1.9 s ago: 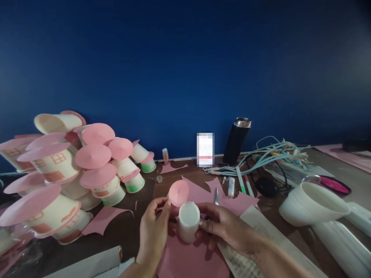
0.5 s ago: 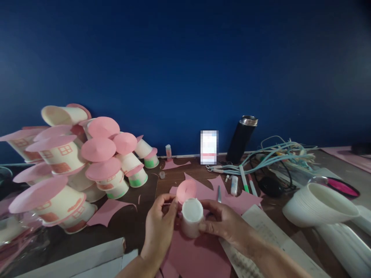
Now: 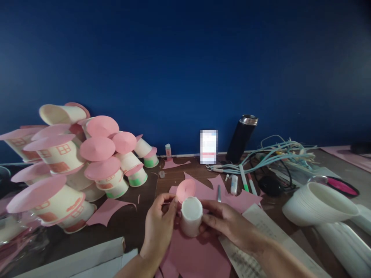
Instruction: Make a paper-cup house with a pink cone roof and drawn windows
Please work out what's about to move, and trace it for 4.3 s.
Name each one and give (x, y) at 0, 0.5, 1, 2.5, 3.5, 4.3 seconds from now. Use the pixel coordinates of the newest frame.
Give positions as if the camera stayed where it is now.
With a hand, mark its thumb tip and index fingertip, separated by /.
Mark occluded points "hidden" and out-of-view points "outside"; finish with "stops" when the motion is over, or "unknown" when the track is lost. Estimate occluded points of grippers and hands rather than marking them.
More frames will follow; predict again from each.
white paper cup with drawn windows: (191, 217) (192, 217) (192, 218) (201, 219) (205, 235) (205, 235)
pink paper cone roof: (186, 191) (187, 192) (187, 192) (182, 189) (207, 204) (203, 206)
left hand: (179, 197)/(177, 199) (178, 197)/(178, 200) (179, 198)/(179, 200) (175, 194)/(173, 195) (181, 213)/(186, 206) (189, 202)/(182, 214)
right hand: (202, 214)/(191, 203) (201, 214)/(192, 203) (201, 219)/(193, 204) (215, 209)/(205, 194) (221, 195)/(229, 210) (215, 197)/(225, 213)

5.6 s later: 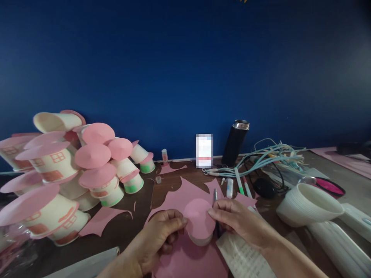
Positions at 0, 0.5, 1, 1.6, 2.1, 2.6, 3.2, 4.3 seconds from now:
white paper cup with drawn windows: (201, 239) (201, 239) (201, 239) (201, 239) (201, 239) (201, 239) (194, 244) (173, 226)
pink paper cone roof: (199, 218) (199, 219) (199, 219) (199, 219) (199, 220) (199, 220) (192, 222) (192, 222)
left hand: (189, 219)/(180, 226) (189, 222)/(179, 228) (192, 214)/(179, 227) (192, 215)/(179, 227) (193, 217)/(180, 227) (193, 217)/(181, 228) (186, 220)/(179, 230) (188, 220)/(194, 205)
right hand: (207, 208)/(221, 222) (207, 205)/(225, 221) (204, 210)/(219, 222) (204, 210)/(220, 222) (204, 211)/(218, 222) (205, 210)/(218, 223) (203, 207)/(215, 224) (195, 234)/(194, 203)

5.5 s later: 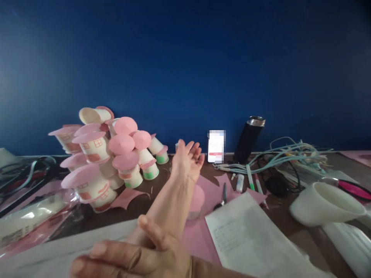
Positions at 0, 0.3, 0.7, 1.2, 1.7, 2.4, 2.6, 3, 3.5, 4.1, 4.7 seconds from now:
pink paper cone roof: (197, 198) (197, 198) (197, 198) (197, 198) (188, 191) (188, 192) (188, 192) stops
left hand: (178, 145)/(188, 143) (174, 143)/(185, 141) (165, 148)/(172, 145) (175, 171)/(176, 162) (181, 202)/(191, 200) (183, 204)/(192, 202) (177, 202)/(189, 195) (172, 194)/(186, 183) (171, 193)/(183, 178) (173, 194)/(188, 181) (171, 197)/(186, 180)
right hand: outside/(102, 274) outside (234, 179)/(199, 178) (222, 190)/(215, 184) (205, 203)/(199, 185) (195, 204)/(193, 184) (197, 205)/(195, 185) (195, 211)/(194, 186) (194, 209)/(195, 181) (192, 208)/(191, 184) (190, 222)/(194, 185)

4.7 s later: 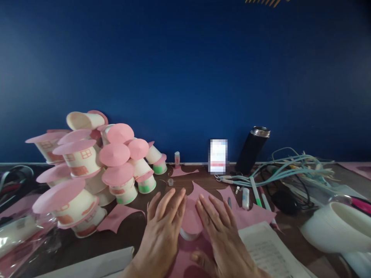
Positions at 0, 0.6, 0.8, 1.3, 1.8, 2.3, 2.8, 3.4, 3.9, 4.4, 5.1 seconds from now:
left hand: (170, 218)/(188, 197) (184, 230)/(197, 215) (185, 233)/(194, 227) (179, 234)/(192, 225) (176, 227)/(190, 219) (172, 218)/(187, 208) (174, 218)/(191, 200) (178, 215)/(189, 198) (177, 219)/(189, 200) (185, 226)/(195, 206) (185, 228)/(196, 205)
right hand: (193, 249)/(198, 204) (194, 267)/(194, 216) (194, 269)/(193, 223) (196, 263)/(195, 219) (200, 254)/(199, 214) (198, 244)/(198, 206) (190, 237)/(192, 200) (193, 240)/(194, 201) (195, 248)/(198, 206) (189, 269)/(194, 214) (192, 257)/(200, 210)

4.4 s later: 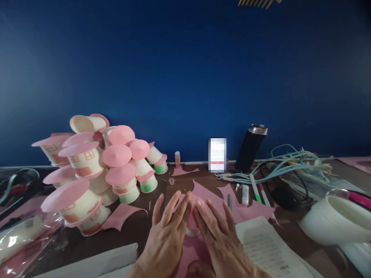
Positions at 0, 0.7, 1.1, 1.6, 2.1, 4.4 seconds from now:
white paper cup with drawn windows: (192, 231) (192, 231) (192, 231) (192, 231) (192, 231) (201, 219)
pink paper cone roof: (193, 211) (195, 211) (194, 212) (193, 213) (195, 212) (208, 205)
left hand: (186, 222)/(195, 203) (187, 224)/(196, 202) (174, 218)/(188, 194) (175, 216)/(191, 196) (176, 218)/(190, 196) (164, 209)/(165, 186)
right hand: (191, 262)/(194, 210) (194, 252)/(200, 206) (193, 236)/(199, 194) (192, 235)/(194, 196) (192, 260)/(198, 206) (206, 225)/(202, 200)

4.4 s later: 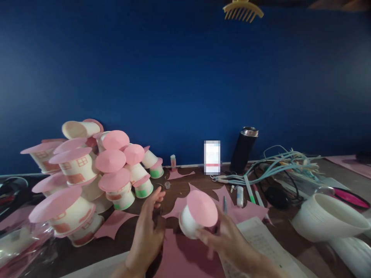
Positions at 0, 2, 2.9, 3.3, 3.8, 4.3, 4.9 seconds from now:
white paper cup with drawn windows: (192, 222) (201, 216) (200, 209) (200, 209) (197, 206) (196, 205) (199, 210)
pink paper cone roof: (202, 208) (203, 197) (197, 188) (196, 188) (195, 186) (193, 186) (196, 190)
left hand: (160, 213)/(160, 189) (201, 231)/(201, 227) (193, 226)/(193, 222) (195, 225)/(193, 222) (189, 218)/(189, 216) (187, 214)/(188, 214) (191, 220)/(188, 216)
right hand: (200, 228)/(196, 202) (208, 233)/(197, 212) (205, 223)/(197, 207) (206, 226)/(197, 205) (203, 222)/(196, 199) (200, 224)/(195, 197) (201, 223)/(196, 208)

